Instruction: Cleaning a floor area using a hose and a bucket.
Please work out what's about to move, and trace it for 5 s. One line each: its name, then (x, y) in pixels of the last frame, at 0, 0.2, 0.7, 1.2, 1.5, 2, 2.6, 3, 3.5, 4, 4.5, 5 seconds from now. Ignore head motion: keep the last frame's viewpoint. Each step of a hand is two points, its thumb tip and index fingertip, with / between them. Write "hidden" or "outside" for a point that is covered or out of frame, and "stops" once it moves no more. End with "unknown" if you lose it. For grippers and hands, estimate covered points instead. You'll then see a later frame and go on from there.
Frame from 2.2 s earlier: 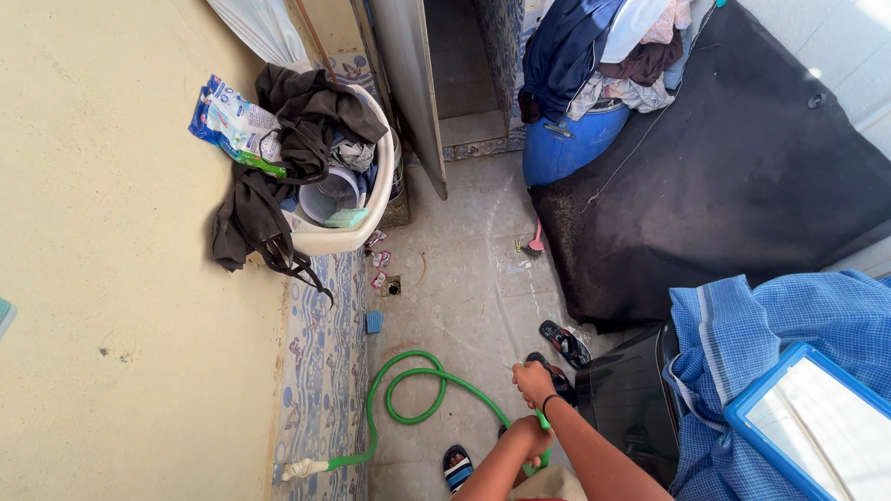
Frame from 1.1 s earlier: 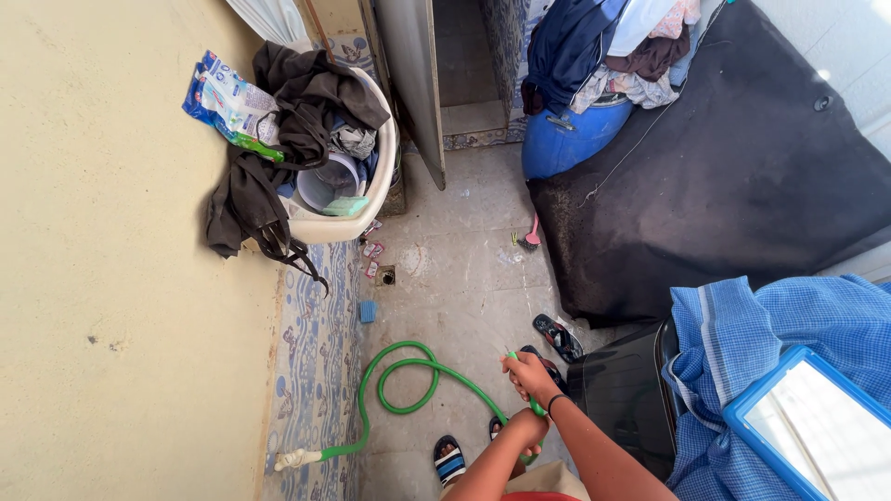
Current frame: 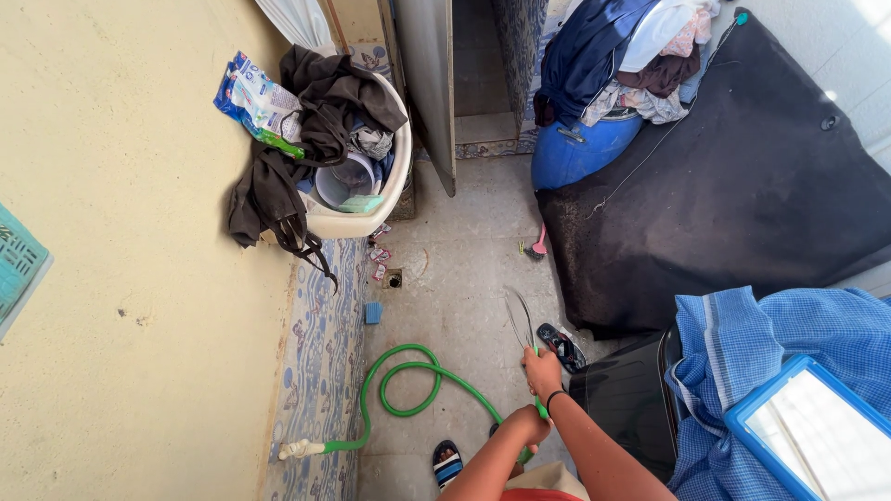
left hand: (552, 419)/(540, 431) (554, 421)/(542, 434) (561, 431)/(551, 439) (564, 433)/(554, 440) (570, 434)/(559, 437) (565, 429)/(555, 435) (559, 431)/(553, 440) (561, 430)/(551, 439) (560, 429)/(551, 446) (554, 429)/(545, 439) (549, 427)/(542, 434) (552, 433)/(542, 444)
right hand: (528, 346)/(524, 362) (529, 351)/(525, 365) (520, 368)/(521, 380) (513, 381)/(517, 391) (511, 389)/(516, 397) (505, 388)/(510, 397) (503, 388)/(509, 398) (504, 388)/(509, 399) (502, 391)/(508, 402) (503, 383)/(508, 395) stops

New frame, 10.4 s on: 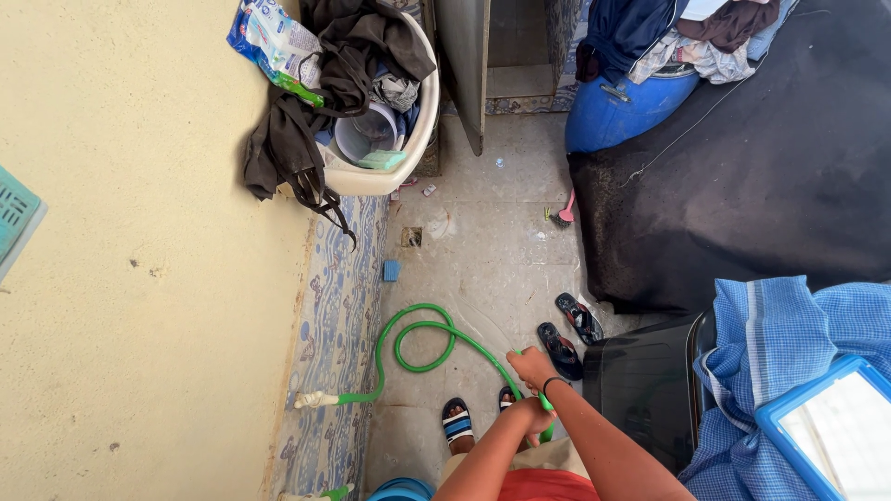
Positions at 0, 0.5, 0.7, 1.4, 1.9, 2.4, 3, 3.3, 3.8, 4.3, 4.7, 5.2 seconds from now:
green garden hose: (452, 330) (454, 328) (457, 325) (458, 323) (468, 326) (469, 323) (464, 307) (472, 300) (488, 281) (518, 261) (521, 265) (518, 290)
pink-handled scrub brush: (565, 212) (565, 212) (565, 212) (565, 212) (565, 212) (565, 212) (565, 212) (565, 212) (565, 212) (565, 212) (565, 212) (559, 189)
left hand: (554, 410)/(548, 419) (559, 408)/(546, 420) (556, 411)/(548, 422) (552, 420)/(540, 428) (440, 475)/(431, 485) (446, 449)/(444, 453) (436, 400)/(434, 405) (431, 383)/(430, 389) (452, 326)/(451, 335) (485, 233)/(483, 243) (550, 169)/(551, 164) (565, 189)/(571, 178)
right hand: (510, 354)/(521, 369) (518, 353)/(524, 368) (515, 354)/(522, 368) (542, 363)/(543, 370) (588, 384)/(588, 400) (577, 364)/(577, 381) (582, 342)/(583, 359) (583, 322)/(586, 339) (590, 287)/(591, 304) (568, 273)/(569, 287) (572, 271)/(570, 282) (581, 310)/(578, 315)

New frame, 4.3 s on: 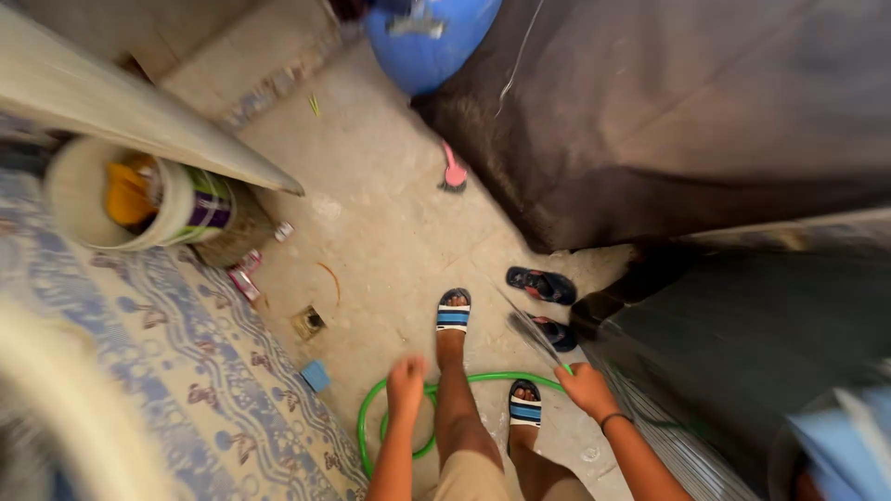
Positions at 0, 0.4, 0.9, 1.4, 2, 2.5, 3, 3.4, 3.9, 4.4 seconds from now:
green garden hose: (480, 377) (485, 352) (496, 373) (551, 393) (677, 489) (617, 438) (593, 375) (468, 394) (470, 400) (453, 374)
pink-handled scrub brush: (454, 170) (454, 170) (477, 162) (631, 240) outside outside outside hidden hidden hidden
left hand: (416, 356)/(421, 367) (459, 191)/(456, 183) (488, 190)/(489, 172) (594, 246)/(619, 245) outside outside outside (670, 449)/(672, 434) unknown
right hand: (556, 369)/(566, 383) (554, 332)/(558, 348) (587, 373)/(586, 382) (585, 477)/(590, 487) (642, 472)/(638, 479) (609, 449)/(605, 456) (627, 403)/(620, 399) (594, 360)/(594, 366) (581, 308)/(582, 318) (570, 278)/(577, 292)

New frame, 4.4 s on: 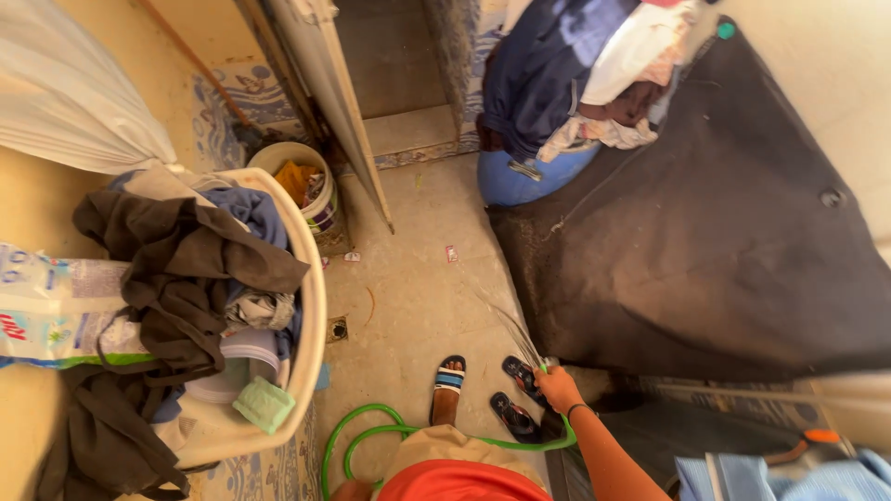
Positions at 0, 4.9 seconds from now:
green garden hose: (401, 427) (375, 490)
left hand: (392, 464)/(392, 454) outside
right hand: (534, 369)/(537, 384) (504, 395)/(510, 402)

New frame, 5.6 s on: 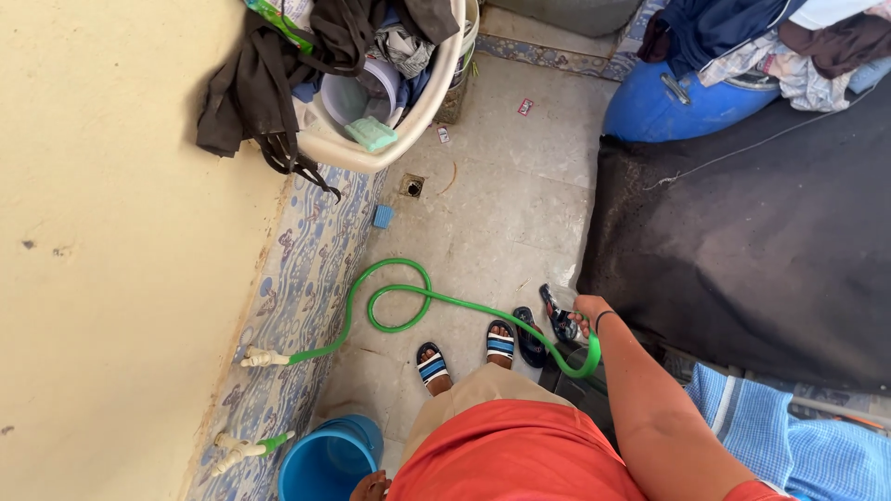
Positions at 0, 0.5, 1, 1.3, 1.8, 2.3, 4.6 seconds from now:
green garden hose: (429, 294) (433, 291) (483, 283) (594, 310) (642, 353) (565, 383) (510, 300)
right hand: (573, 307)/(569, 315) (568, 339)/(566, 348) (576, 337)/(569, 351) (634, 324)/(619, 331) (630, 393)/(613, 398) (682, 369)/(667, 352) (507, 293)/(518, 280)

